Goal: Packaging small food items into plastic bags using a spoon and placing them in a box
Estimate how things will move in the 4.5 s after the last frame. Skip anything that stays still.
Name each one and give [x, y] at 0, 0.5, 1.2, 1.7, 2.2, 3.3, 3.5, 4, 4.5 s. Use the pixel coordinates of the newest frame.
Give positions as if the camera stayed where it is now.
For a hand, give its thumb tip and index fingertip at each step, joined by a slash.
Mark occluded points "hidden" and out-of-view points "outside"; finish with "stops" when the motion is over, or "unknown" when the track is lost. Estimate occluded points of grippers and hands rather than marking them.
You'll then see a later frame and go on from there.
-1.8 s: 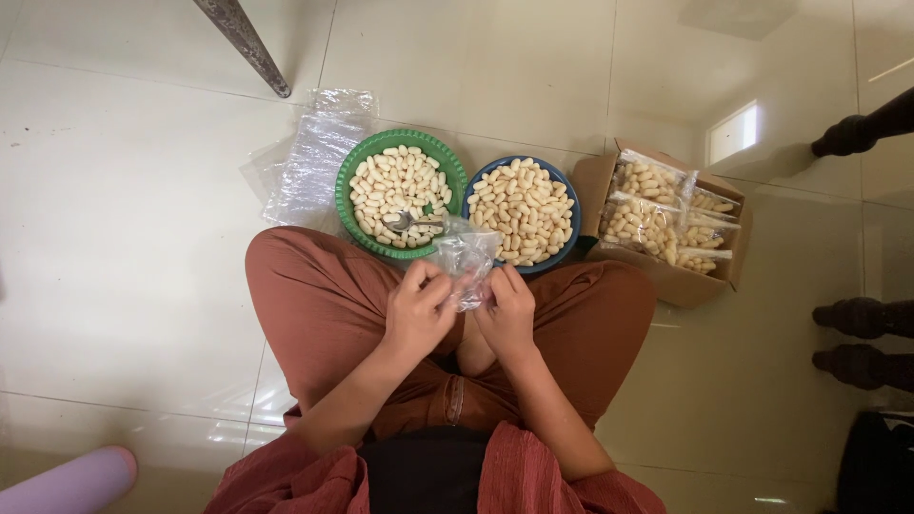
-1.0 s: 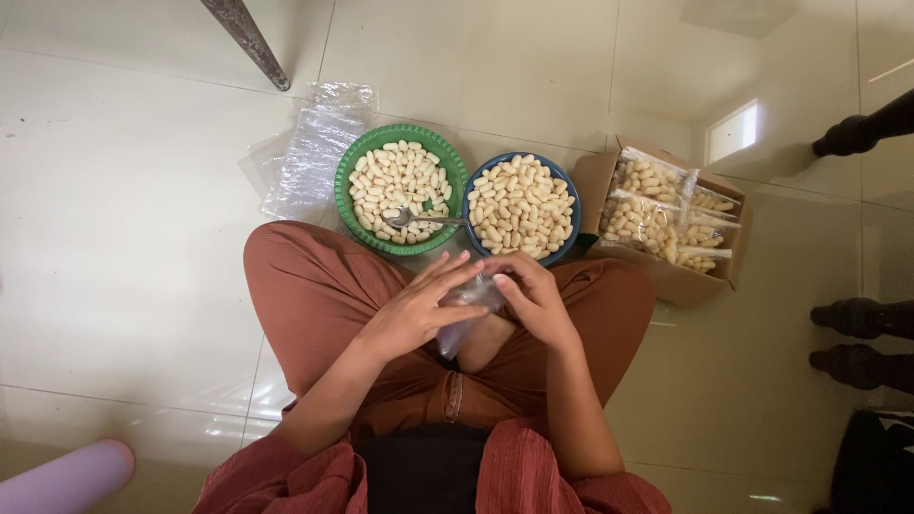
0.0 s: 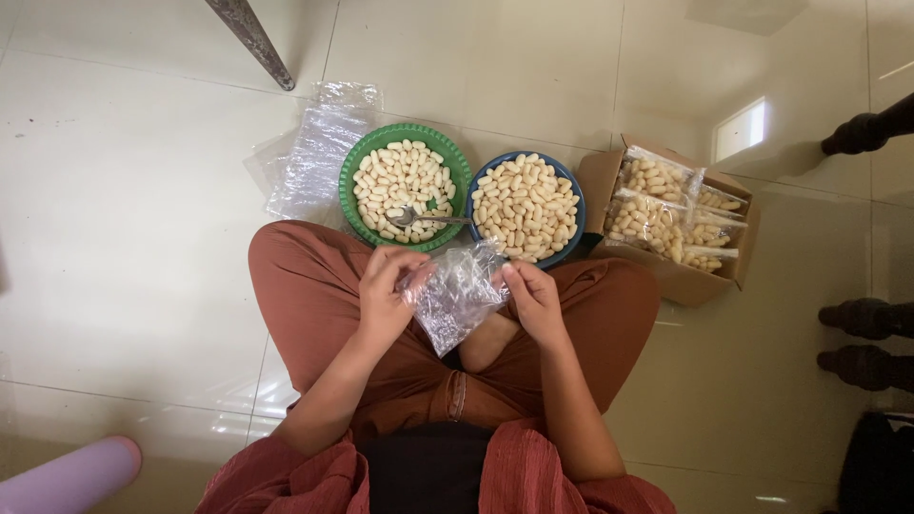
clear plastic bag: [456, 293] [461, 268] [457, 267] [459, 276] [467, 293] [473, 270] [483, 274] [482, 286] [468, 319]
left hand: [430, 266]/[429, 255] [438, 272]/[431, 261] [419, 264]/[409, 262] [400, 267]/[396, 270] [421, 277]/[405, 280] [457, 300]/[462, 269] [450, 304]/[475, 284] [448, 315]/[467, 292] [436, 297]/[453, 264]
right hand: [504, 264]/[491, 278] [500, 261]/[493, 264] [522, 261]/[526, 223] [537, 258]/[533, 250] [489, 280]/[506, 286] [492, 274]/[521, 249] [531, 265]/[540, 254] [564, 259]/[581, 242] [513, 299]/[540, 324]

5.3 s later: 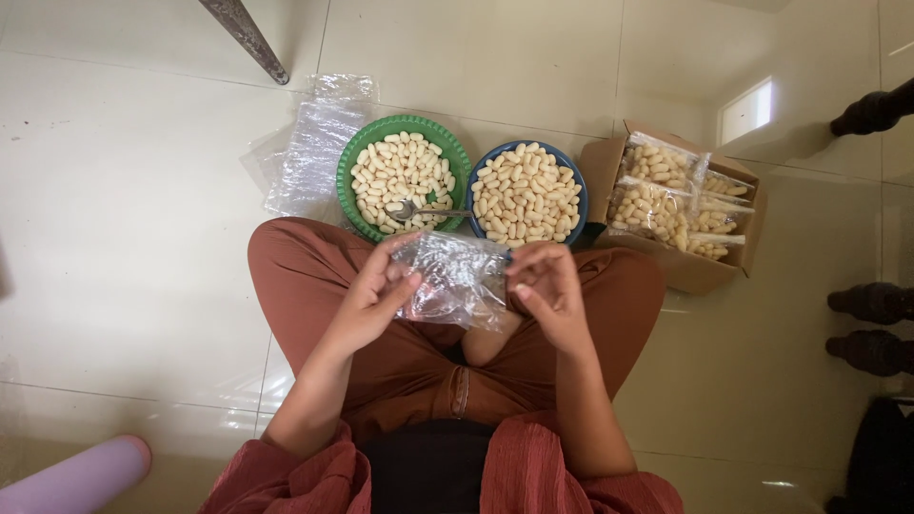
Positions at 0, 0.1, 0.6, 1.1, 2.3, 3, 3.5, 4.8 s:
clear plastic bag: [451, 280] [462, 284] [463, 308] [445, 244] [453, 258] [486, 253] [458, 269] [348, 181]
metal spoon: [427, 211] [427, 211] [427, 211] [427, 211] [427, 211] [427, 211] [427, 211] [423, 192]
left hand: [411, 277]/[412, 235] [429, 287]/[430, 240] [437, 297]/[446, 254] [433, 283]/[400, 216] [420, 293]/[414, 231] [471, 303]/[451, 282] [444, 338]/[446, 233] [381, 208]/[318, 147]
right hand: [518, 283]/[529, 257] [499, 292]/[510, 243] [495, 295]/[519, 302] [461, 293]/[494, 266] [549, 268]/[556, 216] [501, 271]/[505, 252] [482, 272]/[478, 255] [441, 203]/[435, 202]

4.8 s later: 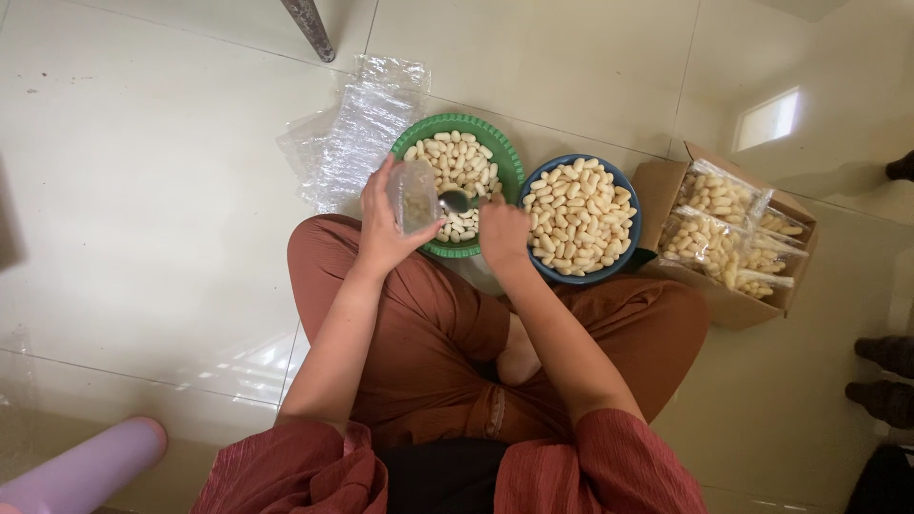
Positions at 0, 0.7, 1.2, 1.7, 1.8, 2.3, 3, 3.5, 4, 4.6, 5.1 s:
clear plastic bag: [414, 197] [418, 199] [428, 199] [442, 206] [436, 204] [426, 191] [422, 189] [435, 194] [419, 190] [408, 193] [411, 191]
metal spoon: [474, 203] [457, 219] [494, 195] [477, 197] [473, 188] [489, 210] [469, 230] [514, 200] [472, 191] [490, 213] [472, 225]
left hand: [443, 227]/[388, 159] [440, 226]/[402, 169] [443, 232]/[415, 163] [451, 238]/[436, 166] [449, 233]/[427, 161] [447, 218]/[412, 155] [443, 214]/[405, 156] [445, 227]/[426, 160] [437, 213]/[401, 155] [419, 193]/[385, 157] [424, 196]/[392, 157]
right hand: [492, 216]/[486, 214] [472, 229]/[463, 227] [509, 212]/[505, 206] [494, 210]/[490, 202] [495, 198]/[488, 193] [508, 230]/[501, 216] [488, 234]/[481, 231] [535, 215]/[526, 207] [517, 224]/[494, 204] [514, 225]/[512, 220] [496, 225]/[484, 221]

